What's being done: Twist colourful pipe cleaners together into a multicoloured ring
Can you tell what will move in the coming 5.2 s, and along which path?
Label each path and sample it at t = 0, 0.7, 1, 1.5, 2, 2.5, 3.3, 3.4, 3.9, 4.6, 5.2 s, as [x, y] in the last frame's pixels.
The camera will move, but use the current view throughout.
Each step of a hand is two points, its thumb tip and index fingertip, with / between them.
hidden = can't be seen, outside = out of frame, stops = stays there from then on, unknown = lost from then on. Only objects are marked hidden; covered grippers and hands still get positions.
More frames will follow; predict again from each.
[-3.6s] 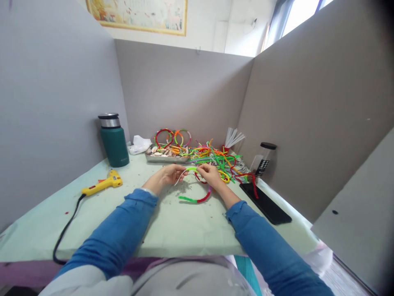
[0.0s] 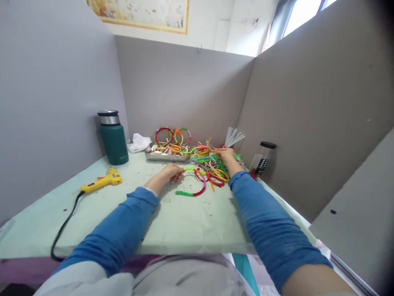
orange pipe cleaner: [215, 150] [212, 123] [184, 164] [187, 165] [178, 135] [182, 144] [204, 163] [204, 163] [188, 149] [197, 151] [203, 145]
left hand: [186, 170]/[184, 171] [185, 172]/[185, 174] [183, 157]/[183, 164] [188, 164]/[189, 166] [181, 150]/[182, 152] [183, 164]/[182, 166] [195, 169]/[192, 172] [197, 171]/[194, 175] [186, 160]/[187, 164] [191, 160]/[192, 163] [199, 167]/[199, 171]
right hand: [216, 151]/[216, 148] [220, 111]/[217, 109] [190, 158]/[184, 162] [197, 165]/[195, 155] [209, 167]/[206, 164] [208, 170]/[205, 159] [211, 155]/[211, 163] [212, 155]/[212, 163] [205, 165]/[204, 168] [208, 161]/[211, 154] [200, 158]/[199, 165]

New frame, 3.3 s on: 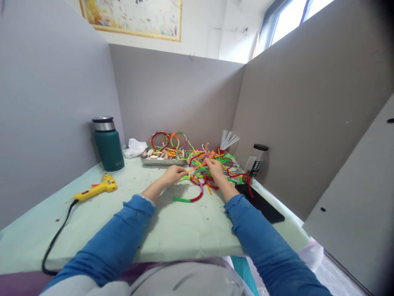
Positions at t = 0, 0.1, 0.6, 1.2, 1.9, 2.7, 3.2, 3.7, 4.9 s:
orange pipe cleaner: [198, 167] [199, 167] [182, 154] [191, 155] [197, 150] [208, 156] [202, 159] [198, 166] [162, 178]
left hand: [190, 173]/[188, 177] [192, 175]/[189, 179] [181, 165]/[182, 169] [185, 165]/[187, 168] [193, 171]/[194, 176] [189, 172]/[190, 175] [187, 172]/[187, 167] [185, 170]/[186, 172] [186, 174]/[187, 175]
right hand: [205, 159]/[206, 167] [206, 159]/[207, 166] [199, 169]/[200, 172] [203, 165]/[205, 158] [194, 162]/[194, 169] [203, 159]/[204, 161] [196, 164]/[196, 167] [203, 160]/[204, 163] [194, 165]/[196, 168]

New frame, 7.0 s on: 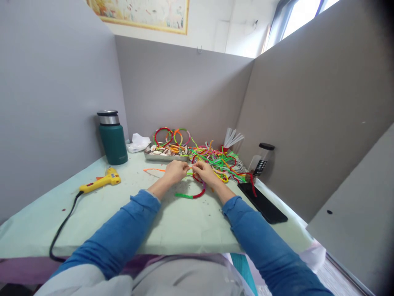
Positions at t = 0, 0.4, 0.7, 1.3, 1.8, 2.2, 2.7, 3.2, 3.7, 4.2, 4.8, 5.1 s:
orange pipe cleaner: [163, 171] [163, 171] [160, 172] [155, 176] [153, 176] [153, 177] [155, 177] [157, 177] [183, 172] [185, 173] stops
left hand: [189, 168]/[188, 169] [190, 169]/[189, 170] [185, 166]/[186, 165] [183, 167]/[184, 168] [189, 165]/[190, 164] [189, 162]/[188, 160] [191, 164]/[190, 162] [192, 165]/[190, 163] [192, 164]/[191, 165] [193, 163]/[192, 166] stops
right hand: [193, 168]/[193, 169] [194, 168]/[194, 170] [195, 167]/[197, 171] [196, 169]/[198, 171] [193, 168]/[192, 168] [195, 165]/[195, 169] [194, 166]/[193, 170] [194, 166]/[192, 164] [194, 165]/[192, 162] [194, 165]/[191, 162] [194, 166]/[191, 163] [194, 166]/[190, 165]

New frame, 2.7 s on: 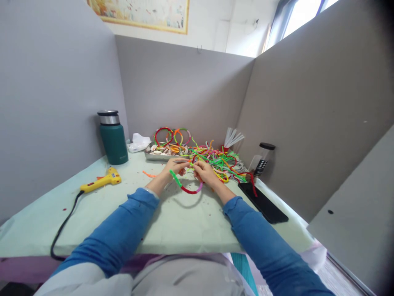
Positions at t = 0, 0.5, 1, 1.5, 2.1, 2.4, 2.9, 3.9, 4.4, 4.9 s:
orange pipe cleaner: [155, 177] [157, 177] [183, 172] [185, 173] [185, 174] stops
left hand: [191, 164]/[191, 162] [192, 164]/[190, 163] [192, 163]/[191, 164] [193, 162]/[192, 165] [193, 162]/[193, 167] [192, 161]/[193, 167] [193, 163]/[193, 167] [195, 166]/[193, 173] stops
right hand: [194, 166]/[193, 169] [194, 165]/[192, 164] [194, 165]/[192, 162] [194, 165]/[191, 161] [194, 165]/[191, 162] [194, 165]/[190, 164] [194, 163]/[192, 163] [194, 168]/[195, 168] stops

